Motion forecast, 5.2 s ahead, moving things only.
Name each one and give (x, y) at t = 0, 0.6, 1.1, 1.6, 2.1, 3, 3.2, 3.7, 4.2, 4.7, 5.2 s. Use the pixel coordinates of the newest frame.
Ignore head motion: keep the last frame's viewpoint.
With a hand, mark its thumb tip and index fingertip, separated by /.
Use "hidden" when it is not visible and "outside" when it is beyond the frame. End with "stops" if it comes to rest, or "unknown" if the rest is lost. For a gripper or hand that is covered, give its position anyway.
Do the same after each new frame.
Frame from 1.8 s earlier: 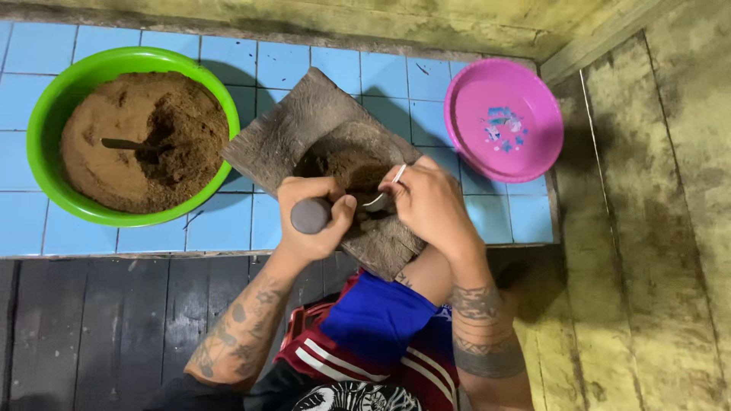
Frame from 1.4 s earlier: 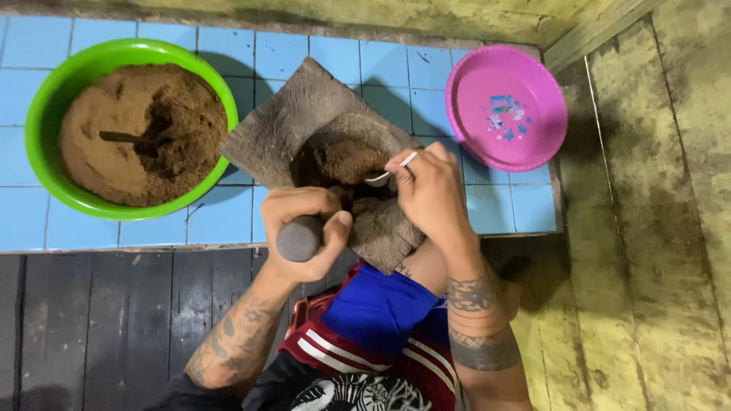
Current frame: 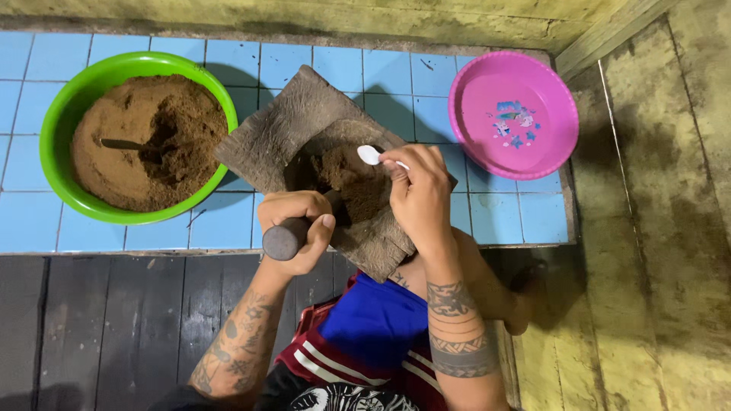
dark wooden pestle: (290, 234) (291, 234) (291, 235) (283, 276) (275, 252) (315, 219) (294, 238) (320, 219) (305, 206) (317, 218) (296, 198)
left hand: (328, 209)/(311, 238) (331, 208)/(312, 238) (332, 208)/(313, 237) (330, 234)/(321, 281) (324, 213)/(318, 253) (353, 193)/(334, 221) (343, 211)/(331, 244) (356, 203)/(339, 224) (346, 182)/(330, 212) (346, 198)/(330, 226) (338, 178)/(324, 200)
right hand: (390, 158)/(382, 162) (382, 162)/(374, 163) (379, 167)/(366, 168) (381, 158)/(378, 160) (387, 155)/(383, 156) (392, 154)/(383, 155) (393, 156)/(383, 155) (390, 153)/(382, 153) (396, 150)/(385, 151) (385, 155)/(380, 156) (388, 156)/(381, 155)

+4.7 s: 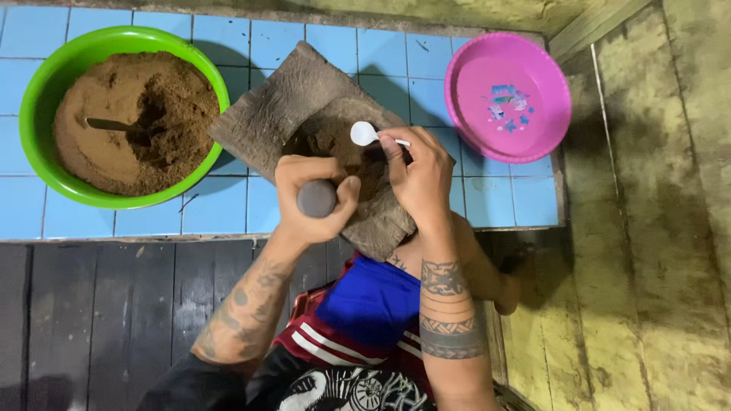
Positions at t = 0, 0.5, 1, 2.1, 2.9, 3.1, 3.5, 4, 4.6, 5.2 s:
dark wooden pestle: (319, 196) (297, 177) (294, 205) (308, 199) (341, 228) (316, 274) (295, 215) (311, 196) (316, 212) (301, 214)
small white plastic spoon: (377, 136) (378, 137) (378, 144) (378, 137) (377, 131) (364, 152) (374, 140) (385, 138) (374, 156) (367, 154)
left hand: (349, 176)/(332, 204) (339, 156)/(325, 179) (339, 181)/(337, 200) (350, 172)/(334, 203) (370, 211)/(351, 227) (372, 250)/(341, 273) (343, 197)/(328, 220) (350, 183)/(327, 204) (357, 197)/(335, 222) (351, 197)/(325, 222)
right hand: (385, 135)/(379, 136) (387, 136)/(380, 135) (383, 136)/(386, 138) (387, 134)/(380, 135) (388, 137)/(376, 135) (371, 155)/(360, 161) (389, 149)/(370, 152) (407, 145)/(387, 145) (381, 156)/(375, 155) (383, 164)/(365, 160)

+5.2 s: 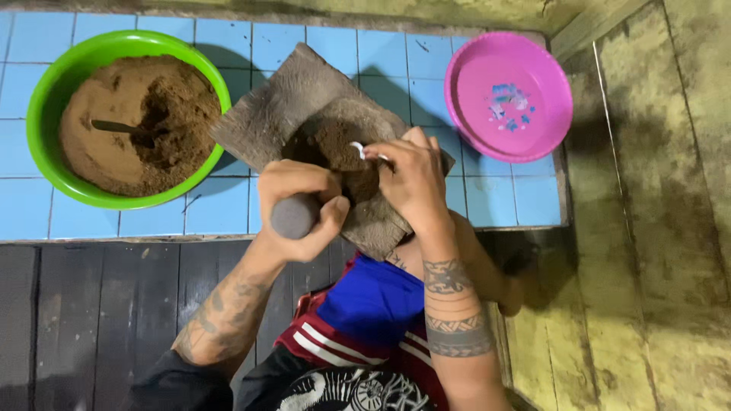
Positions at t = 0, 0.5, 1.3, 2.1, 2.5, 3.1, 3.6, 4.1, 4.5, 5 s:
dark wooden pestle: (297, 212) (315, 200) (261, 237) (307, 223) (295, 233) (302, 225) (304, 229) (302, 223) (283, 247) (270, 260)
small white plastic spoon: (365, 152) (372, 141) (365, 162) (379, 143) (365, 142) (360, 135) (374, 136) (366, 144) (359, 150) (363, 150)
left hand: (346, 195)/(321, 221) (349, 187)/(331, 211) (325, 210)/(295, 245) (345, 199)/(324, 224) (330, 207)/(320, 240) (341, 205)/(320, 231) (342, 205)/(323, 231) (340, 194)/(322, 219) (336, 226)/(314, 255) (328, 230)/(306, 265)
right hand: (381, 162)/(363, 158) (385, 147)/(370, 139) (368, 155)/(362, 160) (388, 139)/(380, 142) (372, 147)/(361, 144) (376, 154)/(357, 143) (389, 143)/(370, 143) (377, 153)/(364, 153) stops

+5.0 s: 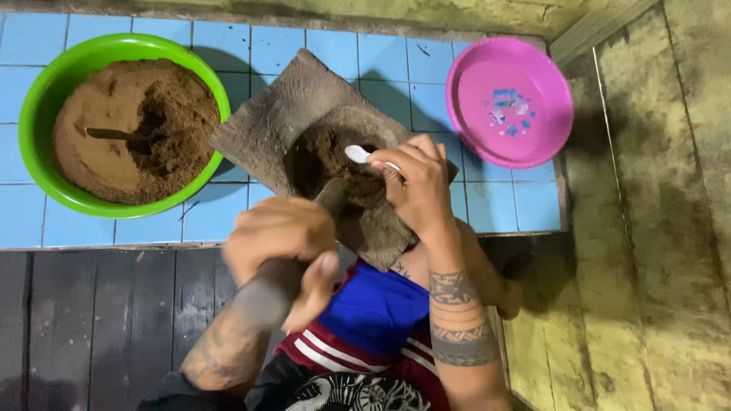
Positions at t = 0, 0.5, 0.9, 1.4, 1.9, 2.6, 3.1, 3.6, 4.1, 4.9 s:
dark wooden pestle: (281, 276) (276, 281) (284, 268) (242, 277) (279, 281) (305, 256) (315, 234) (286, 260) (304, 282) (297, 211)
small white plastic spoon: (369, 158) (368, 161) (362, 173) (365, 170) (361, 175) (354, 157) (369, 153) (353, 155) (371, 150) (362, 167)
left hand: (341, 246)/(316, 280) (339, 258)/(316, 284) (341, 236)/(313, 273) (309, 242)/(285, 283) (342, 254)/(311, 286) (350, 240)/(328, 266) (355, 210)/(332, 233) (335, 236)/(317, 266) (351, 257)/(320, 280) (344, 182)/(341, 209)
right hand: (379, 159)/(370, 163) (384, 164)/(372, 164) (380, 178)/(365, 173) (376, 174)/(371, 175) (379, 177)/(363, 175) (373, 185)/(352, 168) (373, 162)/(366, 159) (375, 178)/(355, 172) (396, 167)/(368, 153) (371, 170)/(370, 169)

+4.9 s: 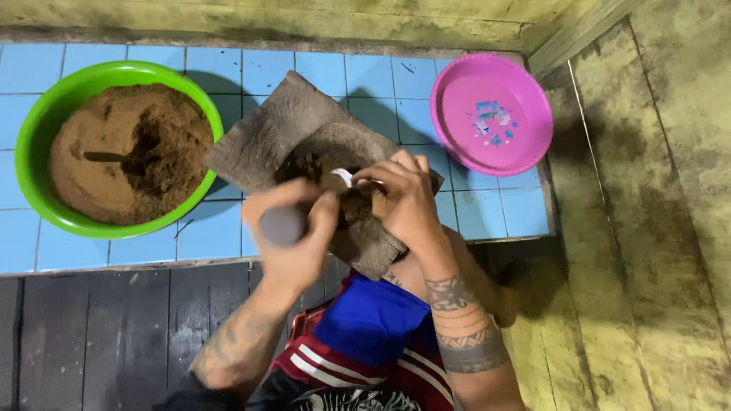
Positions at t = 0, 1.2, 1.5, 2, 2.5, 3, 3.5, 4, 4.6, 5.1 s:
dark wooden pestle: (286, 223) (291, 261) (269, 266) (267, 278) (277, 268) (277, 261) (259, 273) (279, 268) (297, 238) (311, 233)
small white plastic spoon: (349, 179) (360, 160) (348, 186) (347, 181) (360, 162) (361, 168) stops
left hand: (330, 193)/(328, 219) (334, 235)/(322, 268) (319, 232)/(304, 270) (326, 254)/(305, 285) (330, 244)/(305, 275) (331, 236)/(313, 266) (314, 242)/(299, 277) (325, 237)/(308, 266) (334, 213)/(315, 238) (347, 215)/(329, 238)
right hand: (358, 182)/(357, 182) (368, 168)/(359, 165) (371, 197)/(357, 190) (369, 190)/(351, 188) (378, 165)/(360, 167) (372, 171)/(361, 172) (370, 170)/(360, 175) (388, 186)/(357, 172) (380, 189)/(355, 176) (378, 189)/(359, 174)

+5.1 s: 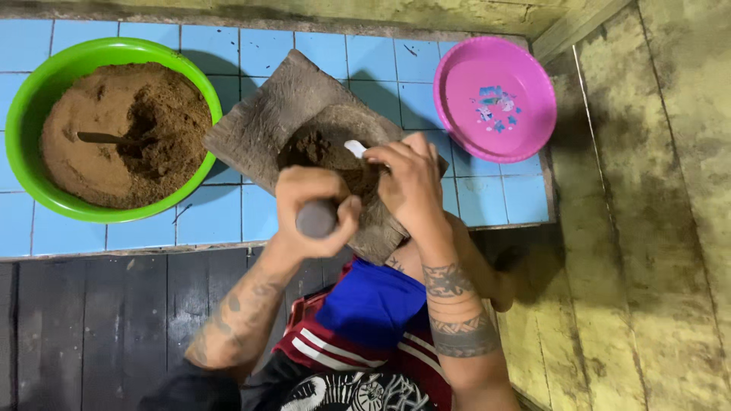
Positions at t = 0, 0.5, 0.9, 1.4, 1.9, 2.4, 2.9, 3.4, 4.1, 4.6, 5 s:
dark wooden pestle: (319, 216) (298, 211) (312, 223) (315, 201) (303, 211) (275, 209) (289, 227) (272, 239) (302, 228) (319, 239) (281, 270)
small white plastic spoon: (362, 152) (360, 160) (353, 156) (359, 156) (348, 162) (337, 157) (348, 162) (362, 157) (364, 156) (372, 149) (368, 154)
left hand: (356, 198)/(336, 221) (340, 187)/(324, 217) (348, 195)/(332, 224) (356, 187)/(338, 208) (341, 190)/(325, 218) (319, 181)/(313, 214) (333, 201)/(315, 237) (325, 205)/(309, 243) (343, 200)/(332, 229) (358, 218)/(340, 243) (339, 240)/(315, 272)
right hand: (383, 174)/(364, 159) (371, 171)/(365, 168) (377, 182)/(358, 168) (382, 170)/(366, 166) (371, 177)/(361, 173) (371, 185)/(349, 171) (365, 175)/(355, 173) (377, 168)/(366, 166) (376, 156)/(367, 158) (378, 153)/(371, 152) (380, 154)/(373, 160)

